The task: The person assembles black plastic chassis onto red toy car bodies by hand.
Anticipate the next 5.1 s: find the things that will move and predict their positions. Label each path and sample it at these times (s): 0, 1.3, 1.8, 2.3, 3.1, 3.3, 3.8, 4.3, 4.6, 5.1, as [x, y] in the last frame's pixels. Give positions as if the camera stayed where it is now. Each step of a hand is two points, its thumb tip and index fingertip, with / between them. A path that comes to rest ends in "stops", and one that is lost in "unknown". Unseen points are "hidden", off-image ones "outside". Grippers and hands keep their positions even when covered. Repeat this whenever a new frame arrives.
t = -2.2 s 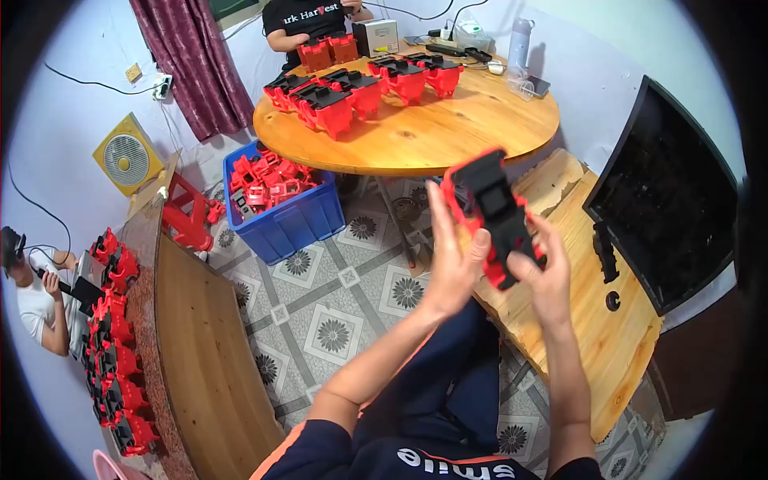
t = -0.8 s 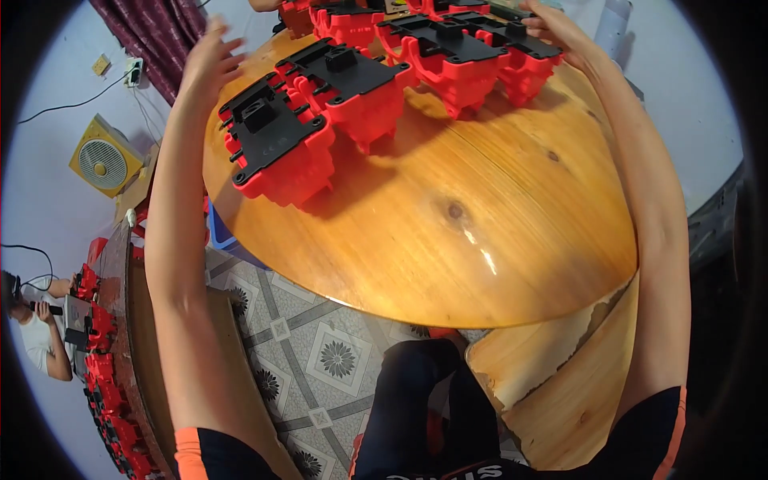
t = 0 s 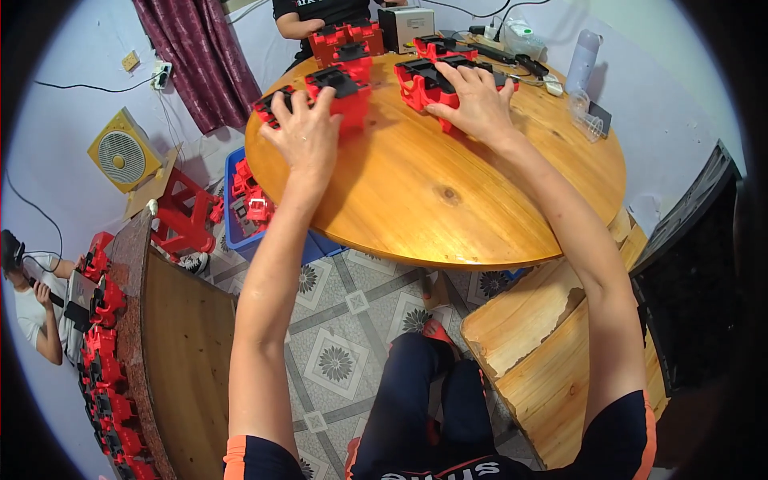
red toy car with black chassis: [442, 48] [387, 54] hidden hidden hidden hidden hidden hidden hidden hidden
red toy car with black chassis: [278, 106] [289, 81] hidden hidden hidden hidden hidden hidden hidden hidden
red toy car with black chassis: [340, 94] [339, 78] hidden hidden hidden hidden hidden hidden hidden hidden
red toy car body: hidden hidden hidden hidden [590, 410] [590, 410] [576, 388] [646, 448] [646, 418] [655, 377]
left hand: [337, 116]/[330, 93] [335, 82]/[332, 70] [350, 48]/[337, 33] [506, 304]/[475, 290] [619, 449]/[634, 442] [611, 448]/[626, 433] [609, 453]/[619, 437] [611, 445]/[624, 448] outside [562, 478]/[576, 468]
right hand: [431, 109]/[440, 63] [392, 48]/[390, 49] [621, 135]/[614, 103] unknown

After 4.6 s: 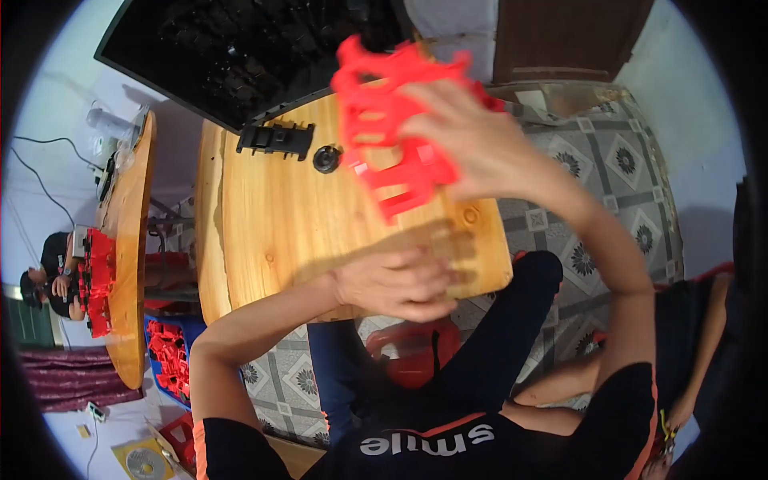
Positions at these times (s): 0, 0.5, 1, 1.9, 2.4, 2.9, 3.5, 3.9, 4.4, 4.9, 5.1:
red toy car body: [470, 97] [470, 97] [470, 97] [470, 97] hidden hidden [463, 109] [485, 158] [590, 105] [239, 154] [186, 213]
black plastic chassis: [276, 139] [276, 139] [276, 139] [276, 139] [276, 139] [276, 139] [276, 139] [276, 139] [276, 139] [276, 139] [261, 144]
red toy car body: [396, 126] [259, 145] stops
red toy car body: [439, 111] [439, 111] [429, 104] [501, 129] [358, 128] stops
left hand: [422, 287]/[448, 290] [401, 293]/[411, 261] [384, 341]/[409, 317] [409, 305]/[419, 284] [405, 290]/[415, 268] [402, 310]/[417, 285] [395, 324]/[415, 296] [401, 311]/[417, 285] [409, 272]/[417, 248] [198, 245]/[220, 219] [162, 276]/[193, 227]
right hand: [450, 177]/[407, 127] [506, 81]/[517, 62] [439, 142]/[414, 110] [497, 144]/[509, 128] [479, 40]/[446, 33] [467, 83]/[477, 72] [471, 118]/[470, 110] [489, 179]/[499, 162] [587, 144]/[593, 115] [251, 179]/[252, 150] [223, 255]/[211, 212]

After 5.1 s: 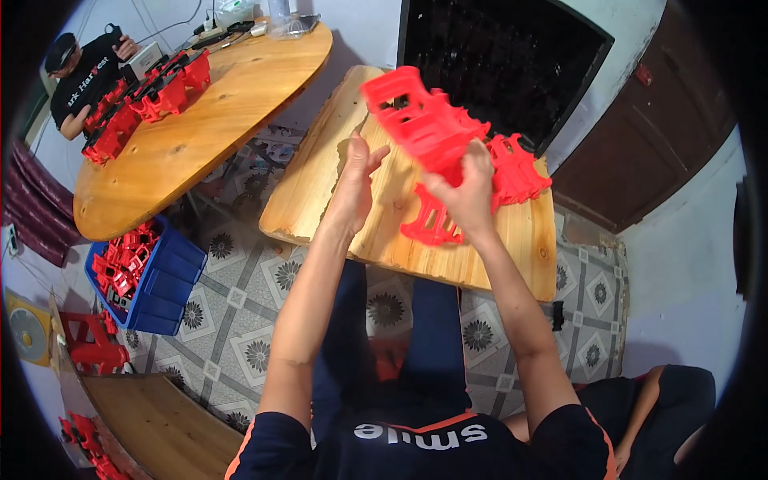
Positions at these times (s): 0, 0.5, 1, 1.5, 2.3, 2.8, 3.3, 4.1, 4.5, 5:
red toy car body: [416, 120] [311, 214] [312, 218] [324, 244] [337, 263] [146, 169] [113, 131] [115, 138] stops
black plastic chassis: [397, 109] [391, 111] [382, 93] [325, 225] [337, 275] [131, 166] [106, 117] [126, 103] [126, 103] hidden
red toy car body: [437, 221] [437, 221] [437, 221] [437, 221] [437, 221] [437, 221] [437, 221] [362, 233] [337, 199] [339, 196]
black plastic chassis: hidden hidden hidden hidden hidden hidden hidden hidden [470, 65] [402, 136]
left hand: [354, 137]/[365, 132] [288, 219]/[287, 197] [301, 228]/[270, 208] [323, 245]/[283, 212] [351, 277]/[301, 236] [127, 164]/[116, 175] [105, 118]/[101, 130] [362, 229]/[356, 180] [311, 191]/[319, 181] [310, 186]/[322, 181]
right hand: [424, 171]/[442, 138] [405, 107]/[408, 103] [396, 101]/[394, 95] [354, 251]/[344, 232] [332, 216]/[323, 207] [302, 252]/[294, 194] [410, 235]/[418, 209] [427, 89]/[428, 74] [462, 74]/[469, 58] [405, 194]/[389, 183]

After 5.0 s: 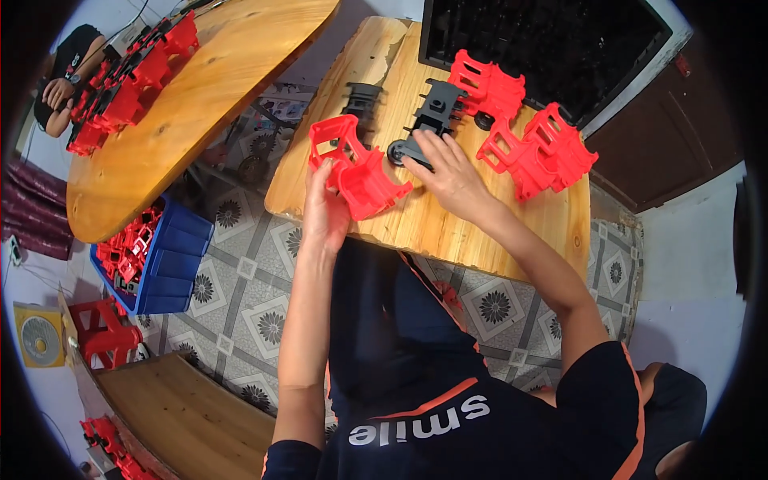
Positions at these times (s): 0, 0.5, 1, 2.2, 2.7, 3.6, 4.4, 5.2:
red toy car body: [358, 168] [348, 200] [357, 222] [94, 189] [94, 162] stops
red toy car body: [485, 91] [485, 91] [485, 91] [485, 91] [485, 91] [483, 95] [459, 77] [285, 267]
red toy car body: [498, 79] [498, 79] [498, 79] [498, 79] [498, 79] [502, 83] [549, 36] [467, 80]
black plastic chassis: [439, 106] [434, 122] [371, 192] [79, 180] [79, 156] stops
black plastic chassis: [361, 106] [361, 106] [361, 106] [361, 106] [361, 106] [361, 106] [361, 106] [339, 106]
left hand: [324, 160]/[337, 153] [310, 190]/[339, 176] [319, 207]/[310, 182] [69, 171]/[75, 165] [263, 165]/[222, 148] [530, 156]/[505, 96] [481, 54]/[414, 57] [259, 281]/[271, 251]
right hand: [435, 169]/[417, 157] [449, 115]/[444, 103] [389, 230]/[400, 212] [413, 252]/[402, 216] [398, 83]/[409, 53] [493, 86]/[500, 81] [561, 55]/[567, 69] [345, 119]/[340, 96]

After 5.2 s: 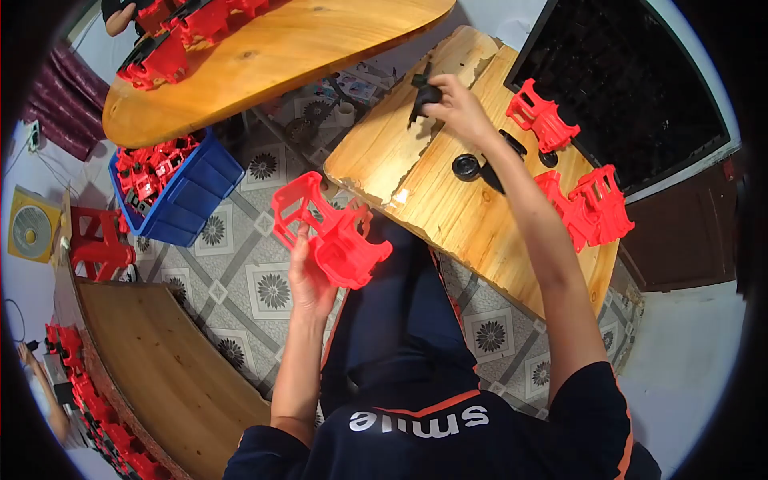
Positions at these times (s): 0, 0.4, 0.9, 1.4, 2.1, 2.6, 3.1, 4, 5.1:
red toy car body: [329, 230] [329, 229] [362, 203] [371, 218] [287, 137] [103, 106] [173, 14] hidden hidden
red toy car body: [541, 116] [541, 116] [541, 116] [541, 116] [541, 116] [541, 116] [541, 116] [541, 116] [387, 218]
black plastic chassis: [424, 96] [461, 110] [440, 118] [388, 186] [311, 125] [98, 92] [173, 3] hidden hidden
black plastic chassis: [502, 162] [502, 162] [502, 162] [502, 162] [502, 162] [502, 162] [502, 162] [502, 162] [509, 126]
left hand: [301, 236]/[318, 211] [297, 243]/[313, 210] [322, 209]/[328, 180] [356, 215]/[339, 168] [305, 138]/[205, 118] [96, 88]/[104, 87] [115, 20]/[117, 37] [140, 43]/[123, 36] [379, 229]/[350, 196]
right hand: [426, 110]/[427, 87] [474, 95]/[467, 84] [461, 138]/[470, 129] [406, 224]/[427, 211] [408, 247]/[414, 129] [508, 222]/[505, 199] [491, 193]/[488, 180] [562, 230]/[570, 210] [519, 130]/[533, 123]

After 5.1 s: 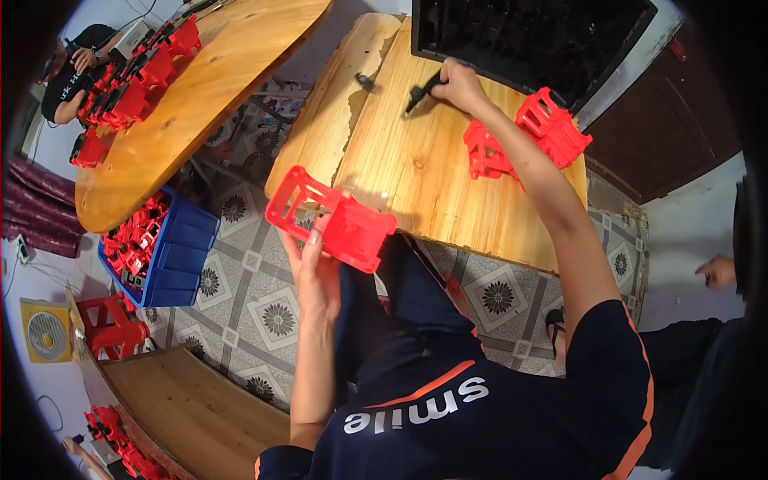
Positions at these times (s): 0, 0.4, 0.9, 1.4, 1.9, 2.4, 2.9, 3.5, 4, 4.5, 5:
red toy car body: [331, 220] [338, 216] [339, 200] [341, 213] [273, 212] [108, 153] stops
red toy car body: [490, 154] [490, 154] [490, 154] [490, 154] [490, 154] [490, 154] [439, 155] [371, 155] [421, 87] [400, 78] [323, 89]
black plastic chassis: [422, 92] [418, 104] [356, 182] [352, 196] [286, 209] [93, 142] [85, 146] stops
bunch of black plastic chassis: hidden hidden hidden hidden hidden hidden hidden outside [480, 82] [474, 97] [450, 101]
left hand: [312, 232]/[288, 212] [320, 226]/[292, 210] [317, 203]/[307, 180] [346, 210]/[302, 179] [268, 219]/[202, 215] [127, 101]/[130, 111] [415, 166]/[382, 156] [344, 157]/[341, 145] [413, 66]/[390, 71] [406, 65]/[358, 56] [329, 84]/[261, 85]
right hand: [432, 92]/[444, 80] [413, 78]/[417, 74] [382, 205]/[371, 182] [375, 236]/[359, 212] [339, 248]/[314, 172] [430, 228]/[428, 212] [469, 177]/[476, 148] outside [498, 56]/[479, 42] [494, 65]/[479, 53] [543, 111]/[535, 92]

